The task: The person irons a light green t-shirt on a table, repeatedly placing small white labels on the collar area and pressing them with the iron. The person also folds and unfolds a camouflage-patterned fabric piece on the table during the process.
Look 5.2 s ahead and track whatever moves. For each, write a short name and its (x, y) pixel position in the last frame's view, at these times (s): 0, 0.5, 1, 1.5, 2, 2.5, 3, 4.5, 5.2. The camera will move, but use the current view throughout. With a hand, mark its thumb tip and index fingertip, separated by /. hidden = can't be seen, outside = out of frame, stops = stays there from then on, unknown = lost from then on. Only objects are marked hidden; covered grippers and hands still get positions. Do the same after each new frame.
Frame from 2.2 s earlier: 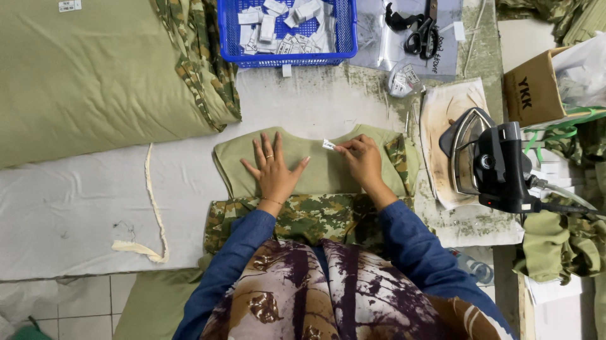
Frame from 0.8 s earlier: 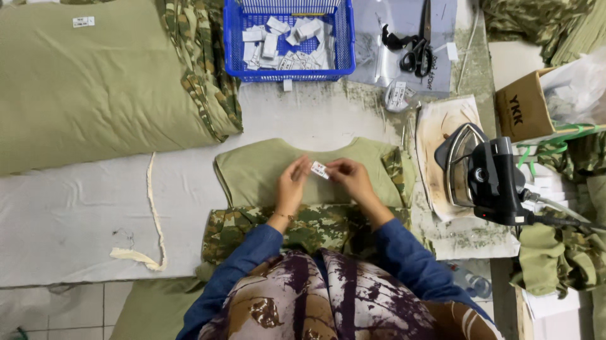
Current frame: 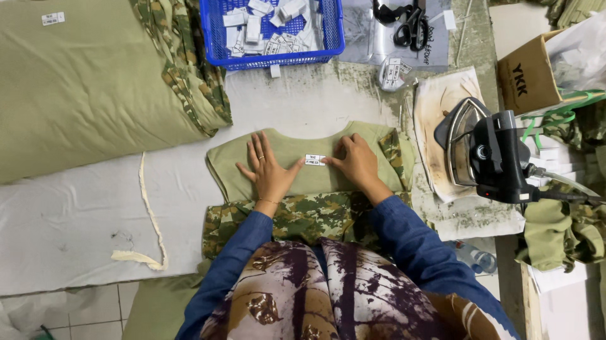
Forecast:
black steam iron: (488, 154) (488, 154) (488, 154) (478, 144) (318, 151) (486, 152) (491, 156) stops
light green and camouflage shirt panel: hidden hidden hidden hidden hidden hidden (317, 221) (309, 165) (309, 169)
left hand: (302, 162)/(262, 133) (304, 164)/(265, 133) (306, 163)/(277, 133) (240, 155)/(221, 136) (225, 154)/(213, 142) (228, 153)/(218, 140) (318, 225)/(308, 212) (256, 131)/(247, 128) (290, 153)/(282, 143)
right hand: (326, 162)/(338, 153) (324, 160)/(340, 150) (322, 160)/(340, 150) (480, 108)/(502, 121) (287, 158)/(300, 134) (492, 114)/(515, 128) (319, 211)/(323, 211) (376, 118)/(379, 110) (333, 132)/(333, 125)

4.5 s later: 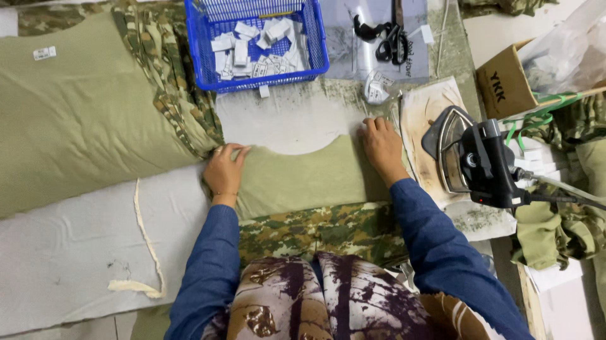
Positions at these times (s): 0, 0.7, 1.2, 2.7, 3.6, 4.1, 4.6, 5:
black steam iron: (480, 162) (480, 162) (480, 162) (305, 180) (479, 161) stops
small white label: hidden (320, 153) (306, 173) hidden (303, 173) (303, 173) (303, 173) hidden
light green and camouflage shirt panel: hidden hidden hidden hidden hidden (311, 232) (303, 231) (309, 181)
left hand: (249, 151)/(240, 149) (283, 171)/(276, 162) (294, 179)/(268, 157) (221, 172)/(211, 160) (262, 187)/(252, 175) (304, 239)/(300, 237) (268, 246)/(266, 245) (231, 182)/(227, 176)
right hand: (365, 132)/(368, 124) (324, 149)/(324, 141) (312, 174)/(324, 166) (269, 197)/(269, 174) (323, 231)/(324, 215) (317, 230)/(322, 230) (333, 231)/(331, 222) (374, 157)/(377, 148)

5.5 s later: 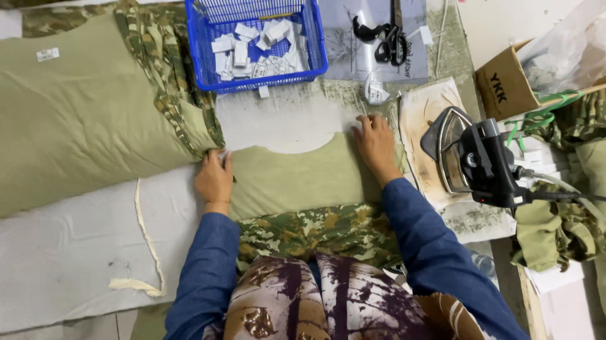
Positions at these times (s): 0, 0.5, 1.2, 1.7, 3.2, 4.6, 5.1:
black steam iron: (477, 161) (477, 161) (477, 161) (477, 161) (303, 181) (481, 163) (481, 163)
small white label: hidden hidden (320, 145) (298, 174) hidden (298, 176) (298, 176)
light green and camouflage shirt panel: hidden hidden hidden hidden hidden (312, 191) (308, 212)
left hand: (230, 153)/(220, 156) (269, 170)/(252, 149) (288, 184)/(290, 172) (289, 176)/(262, 151) (220, 171)/(208, 157) (262, 196)/(265, 188) (249, 237)/(248, 222)
right hand: (356, 129)/(359, 119) (376, 89)/(376, 82) (328, 147)/(331, 141) (310, 173)/(323, 162) (271, 201)/(266, 174) (367, 181)/(361, 169) (373, 214)/(374, 202)

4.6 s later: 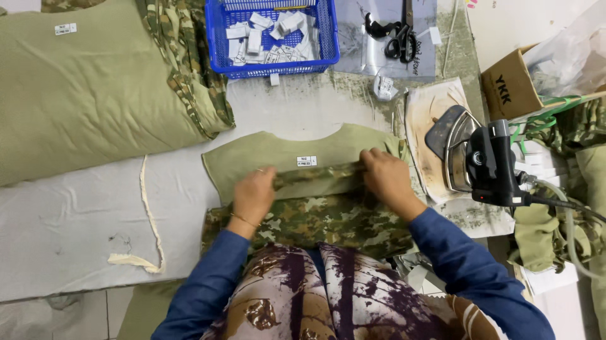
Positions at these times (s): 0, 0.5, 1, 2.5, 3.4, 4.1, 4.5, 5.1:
black steam iron: (485, 162) (485, 162) (485, 162) (485, 162) (485, 162) (485, 162) (451, 149) (373, 147)
light green and camouflage shirt panel: (317, 181) (312, 201) (316, 221) (306, 172) stops
left hand: (268, 182)/(272, 175) (255, 218)/(254, 205) (252, 233)/(252, 229) (285, 163)/(278, 140) (298, 165)/(263, 137) (267, 152)/(245, 136) (245, 155)/(224, 139) (282, 211)/(280, 207)
right hand: (372, 174)/(366, 162) (376, 206)/(378, 194) (381, 216)/(380, 212) (371, 90)/(387, 93) (319, 159)/(335, 150) (439, 121)/(469, 116) (435, 125)/(452, 120) (354, 136)/(367, 120)

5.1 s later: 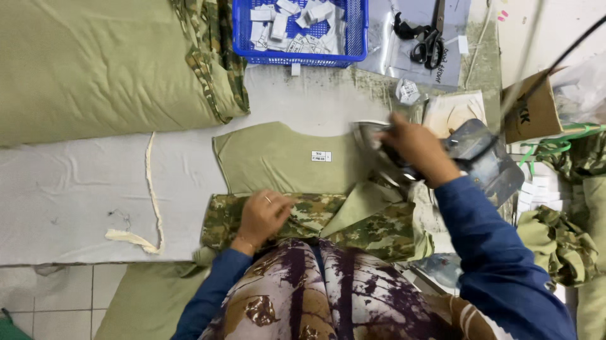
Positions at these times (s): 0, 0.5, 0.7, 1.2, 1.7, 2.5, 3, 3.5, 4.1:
black steam iron: (393, 153) (496, 191) stops
small white label: hidden hidden hidden hidden hidden hidden hidden (344, 143) (322, 162)
light green and camouflage shirt panel: (317, 217) (324, 212) (329, 201) (324, 170) (322, 170) stops
left hand: (292, 206)/(291, 202) (311, 203)/(310, 201) (331, 216)/(316, 193) (290, 151)/(268, 146) (265, 134)/(262, 138) (265, 139)/(246, 121) (298, 161)/(290, 137) (297, 160)/(289, 135) (310, 162)/(279, 130)
right hand: (375, 140)/(389, 124) (442, 162)/(473, 129) (342, 217)/(337, 183) (373, 154)/(387, 144) (375, 146)/(379, 141) (385, 113)/(397, 104) (415, 95)/(417, 89) (347, 150)/(350, 137) (330, 162)/(346, 149)

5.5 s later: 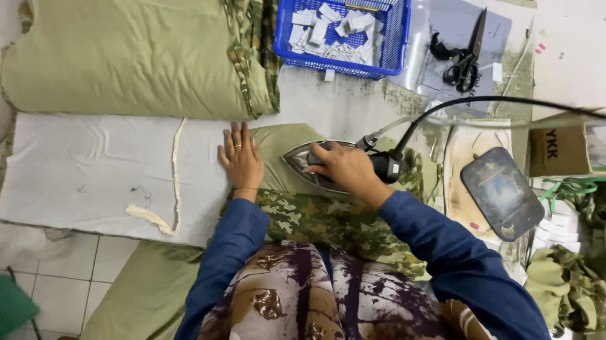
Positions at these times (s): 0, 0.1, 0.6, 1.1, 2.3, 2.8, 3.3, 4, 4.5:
black steam iron: (339, 167) (359, 168) (513, 201) (517, 209) stops
small white label: hidden hidden hidden hidden hidden hidden hidden (445, 104) (353, 159)
light green and camouflage shirt panel: hidden hidden hidden (330, 230) (334, 226) (335, 240) (341, 170) stops
left hand: (253, 142)/(245, 126) (252, 142)/(245, 125) (253, 142)/(245, 125) (337, 234)/(325, 216) (326, 237)/(328, 226) (271, 234)/(260, 241) (297, 131)/(288, 128) (319, 157)/(314, 132) (321, 159)/(303, 133)
right hand: (309, 172)/(315, 149) (330, 164)/(340, 140) (521, 169)/(542, 181) (335, 228)/(336, 228) (346, 235)/(343, 234) (392, 255)/(390, 248) (400, 146)/(402, 141) (442, 108)/(448, 101) (358, 160)/(373, 154)

